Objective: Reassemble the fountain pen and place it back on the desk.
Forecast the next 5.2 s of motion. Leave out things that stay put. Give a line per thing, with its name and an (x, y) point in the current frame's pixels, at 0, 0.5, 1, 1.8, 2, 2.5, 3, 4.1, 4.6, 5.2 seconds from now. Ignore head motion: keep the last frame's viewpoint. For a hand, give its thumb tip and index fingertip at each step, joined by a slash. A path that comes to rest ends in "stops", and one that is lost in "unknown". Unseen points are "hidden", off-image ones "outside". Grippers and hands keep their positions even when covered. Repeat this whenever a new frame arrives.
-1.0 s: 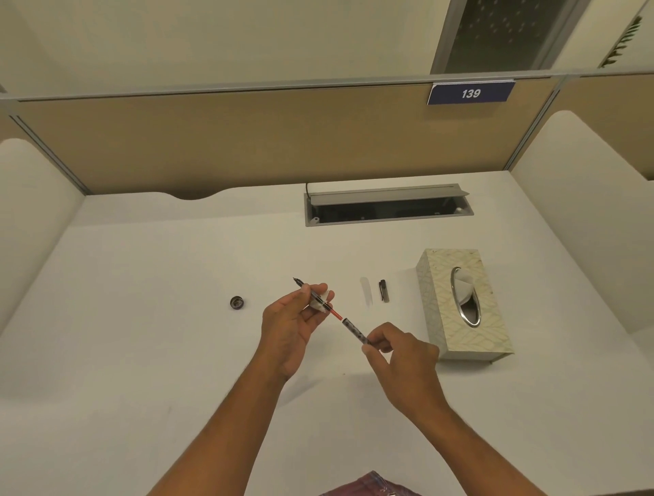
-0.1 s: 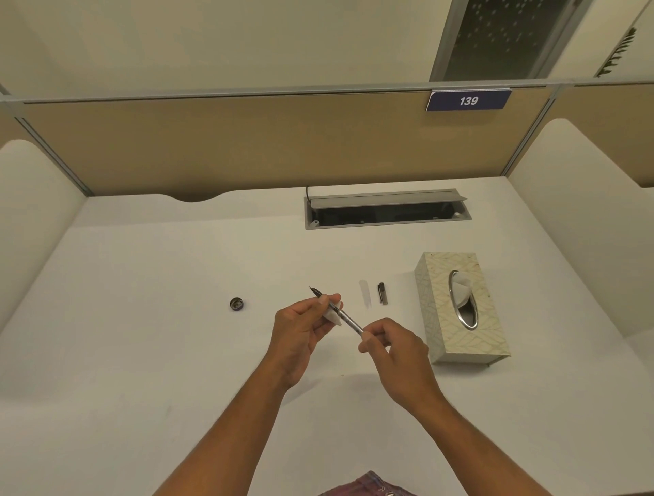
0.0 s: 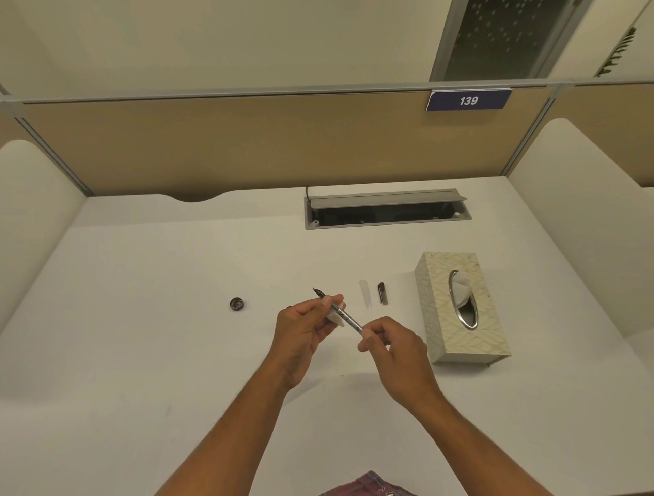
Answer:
right hand: (367, 330)/(362, 337) (352, 337)/(354, 335) (351, 334)/(355, 327) (352, 330)/(359, 328) (358, 324)/(360, 333) (350, 329)/(361, 327) (356, 328)/(362, 327) (355, 327)/(363, 329) (354, 327)/(361, 333) (356, 333)/(358, 339)

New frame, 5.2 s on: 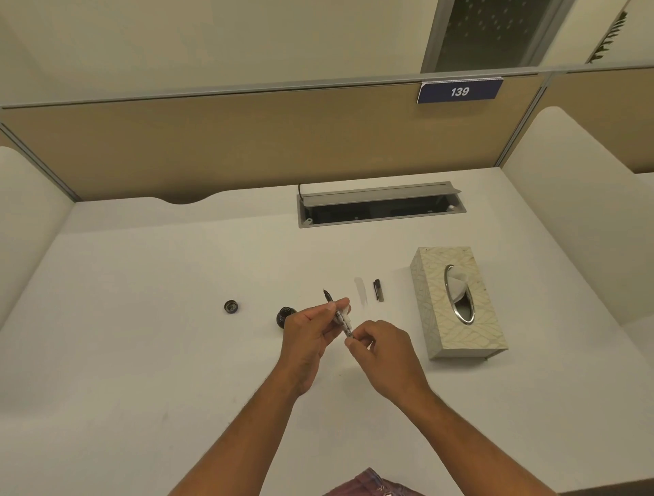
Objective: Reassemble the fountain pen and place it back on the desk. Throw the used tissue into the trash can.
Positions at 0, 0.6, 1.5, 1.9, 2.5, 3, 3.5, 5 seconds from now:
silver and black fountain pen: (341, 318) (372, 302) (374, 307) stops
small folded white tissue: (338, 320) (336, 332) (334, 330) (334, 329) (342, 331) (348, 352) (389, 408) outside
left hand: (329, 304)/(346, 305) (328, 325)/(340, 319) (323, 323)/(336, 316) (323, 321)/(337, 313) (326, 318)/(345, 316) (322, 338)/(325, 323) (378, 399)/(386, 397) outside
right hand: (351, 333)/(353, 339) (377, 315)/(381, 322) (372, 320)/(381, 324) (373, 316)/(382, 315) (346, 328)/(349, 339) (354, 360)/(355, 359) (392, 414)/(394, 418) outside

